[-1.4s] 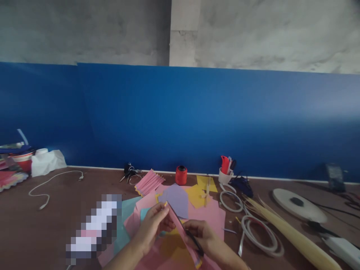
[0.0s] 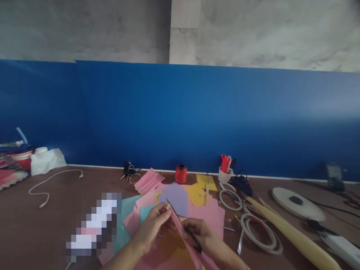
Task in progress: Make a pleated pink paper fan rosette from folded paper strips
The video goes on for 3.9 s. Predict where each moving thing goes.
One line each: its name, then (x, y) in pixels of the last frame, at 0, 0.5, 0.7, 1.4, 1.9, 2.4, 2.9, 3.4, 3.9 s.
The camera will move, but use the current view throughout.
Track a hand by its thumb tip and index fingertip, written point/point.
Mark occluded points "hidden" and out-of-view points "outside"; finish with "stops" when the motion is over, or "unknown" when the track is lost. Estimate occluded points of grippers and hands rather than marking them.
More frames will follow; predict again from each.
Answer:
black-handled scissors: (185, 228) (185, 227) (184, 227) (183, 227) (183, 227) (182, 227) (200, 208) (201, 212) (201, 212)
pleated pink paper strip with yellow edge: (183, 235) (183, 236) (183, 236) (182, 238) (182, 240) (182, 240) (177, 220) (182, 228) (177, 220)
left hand: (174, 209)/(170, 216) (173, 209)/(170, 216) (174, 210)/(171, 218) (174, 211)/(171, 217) (175, 213)/(172, 218) (174, 213)/(172, 218) (166, 201)/(165, 207) (170, 204)/(170, 212) (179, 215)/(183, 220)
right hand: (180, 233)/(179, 236) (179, 234)/(179, 235) (180, 233)/(179, 236) (178, 234)/(177, 235) (180, 232)/(175, 233) (178, 234)/(176, 235) (204, 214)/(203, 213) (188, 220)/(183, 216) (175, 227)/(180, 243)

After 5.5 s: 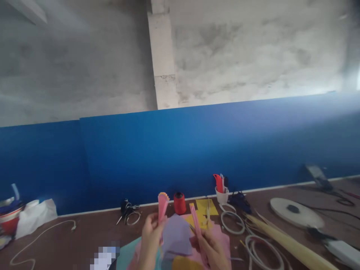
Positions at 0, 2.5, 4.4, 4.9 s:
pleated pink paper strip with yellow edge: (198, 232) hidden (183, 236) (179, 237)

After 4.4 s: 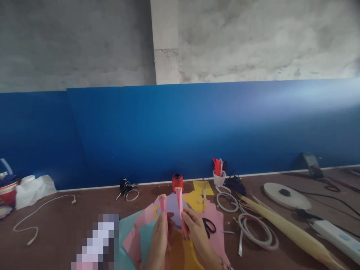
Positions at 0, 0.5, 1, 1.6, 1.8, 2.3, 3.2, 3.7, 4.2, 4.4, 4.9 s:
pleated pink paper strip with yellow edge: (182, 213) (178, 213) (185, 213) (185, 211) (190, 211) (193, 212) (192, 212) (184, 211) (183, 211) (180, 210) (180, 211)
right hand: (181, 212)/(179, 212) (176, 216)/(175, 223) (192, 204)/(193, 208) (188, 208)/(188, 209) (179, 219)/(179, 222) (181, 215)/(181, 218) (181, 216)/(178, 216) (186, 209)/(188, 214) (194, 203)/(195, 204) (194, 203)/(194, 202) (197, 200)/(195, 201)

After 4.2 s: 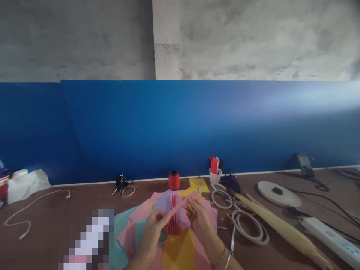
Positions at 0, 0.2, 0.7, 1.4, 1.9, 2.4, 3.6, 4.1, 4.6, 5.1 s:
pleated pink paper strip with yellow edge: (178, 207) (175, 206) (175, 208) (180, 208) (179, 206) (178, 203) (172, 198) (179, 208) (178, 206) (178, 202)
left hand: (171, 214)/(166, 222) (170, 214)/(165, 222) (168, 215)/(164, 222) (169, 216)/(163, 221) (167, 212)/(165, 216) (167, 211)/(166, 208) (166, 208)/(165, 214) (172, 213)/(171, 223) (169, 212)/(169, 220) (167, 210)/(166, 217)
right hand: (189, 199)/(190, 201) (189, 200)/(190, 199) (192, 197)/(191, 197) (194, 197)/(198, 199) (194, 196)/(198, 198) (189, 198)/(186, 200) (180, 204)/(180, 211) (185, 201)/(188, 213) (193, 197)/(194, 199) (197, 193)/(194, 194)

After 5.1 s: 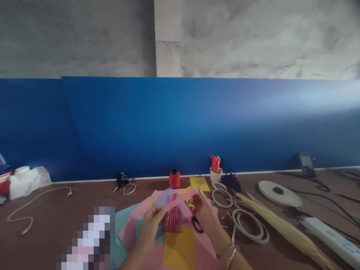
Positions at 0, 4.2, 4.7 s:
pleated pink paper strip with yellow edge: (178, 200) (176, 199) (168, 192)
left hand: (168, 208)/(166, 215) (166, 205)/(163, 218) (160, 203)/(159, 214)
right hand: (198, 192)/(195, 193) (185, 191)/(188, 201) (183, 204)/(178, 193)

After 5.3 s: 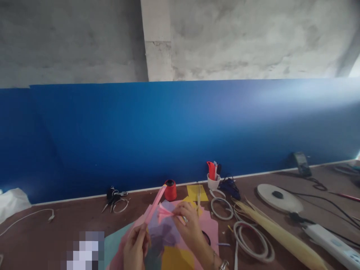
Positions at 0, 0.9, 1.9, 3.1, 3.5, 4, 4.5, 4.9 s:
pleated pink paper strip with yellow edge: (154, 207) (161, 207) (165, 211) (169, 213) (169, 214) (169, 213) (168, 213) (166, 212)
pleated pink paper strip with yellow edge: (170, 214) (175, 218) (176, 224) (177, 218) (176, 218) (174, 216) (173, 218) (173, 214)
left hand: (148, 226)/(147, 234) (153, 227)/(153, 228) (157, 230)/(156, 233) (161, 235)/(165, 232) (163, 234)/(163, 232) (159, 233)/(160, 231) (160, 233)/(160, 230) (157, 232)/(157, 229)
right hand: (174, 216)/(173, 218) (177, 225)/(177, 223) (176, 231)/(176, 225) (176, 221)/(176, 220) (174, 220)/(174, 219) (173, 211)/(176, 229) (181, 206)/(185, 218) (175, 209)/(177, 216)

